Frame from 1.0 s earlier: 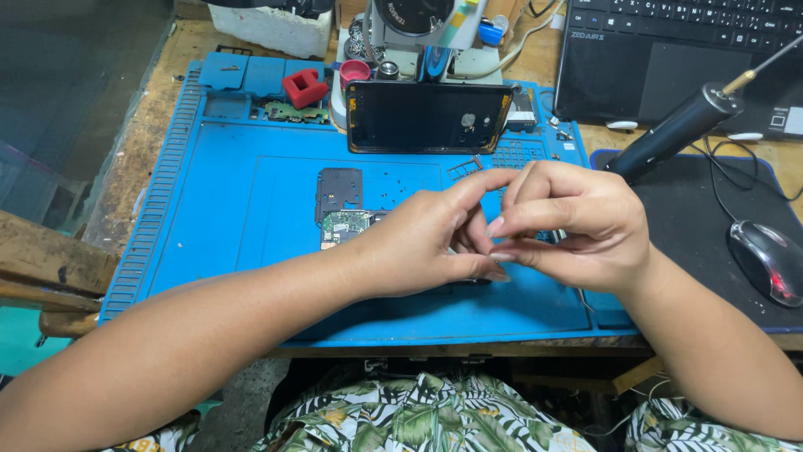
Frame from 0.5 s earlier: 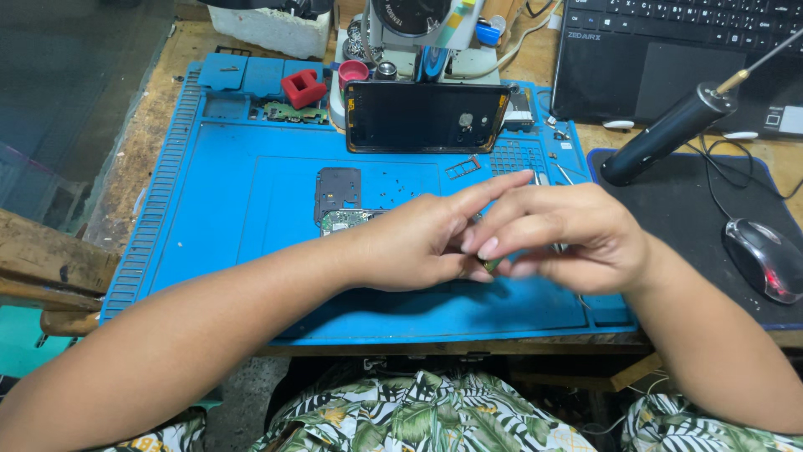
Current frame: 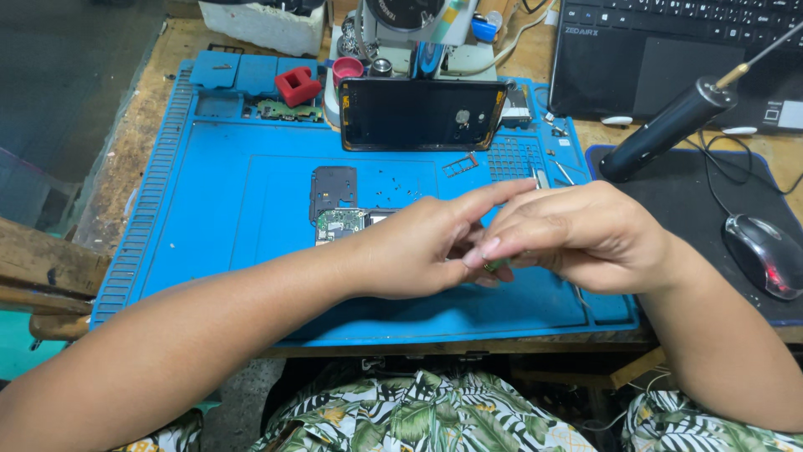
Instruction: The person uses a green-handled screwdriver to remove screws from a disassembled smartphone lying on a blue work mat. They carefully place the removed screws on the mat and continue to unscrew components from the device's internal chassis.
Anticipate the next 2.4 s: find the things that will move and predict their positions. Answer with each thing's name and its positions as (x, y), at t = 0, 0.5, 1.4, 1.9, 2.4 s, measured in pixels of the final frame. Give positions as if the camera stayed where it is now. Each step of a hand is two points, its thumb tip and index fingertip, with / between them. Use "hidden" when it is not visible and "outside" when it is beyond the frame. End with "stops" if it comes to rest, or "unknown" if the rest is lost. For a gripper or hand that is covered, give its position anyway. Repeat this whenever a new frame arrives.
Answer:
left hand: (485, 275)/(528, 182) (493, 280)/(541, 177) (461, 281)/(481, 239) (474, 280)/(475, 265) (472, 271)/(479, 257)
right hand: (522, 263)/(493, 252) (526, 267)/(508, 268) (518, 280)/(507, 260) (520, 275)/(511, 267) (511, 273)/(502, 254)

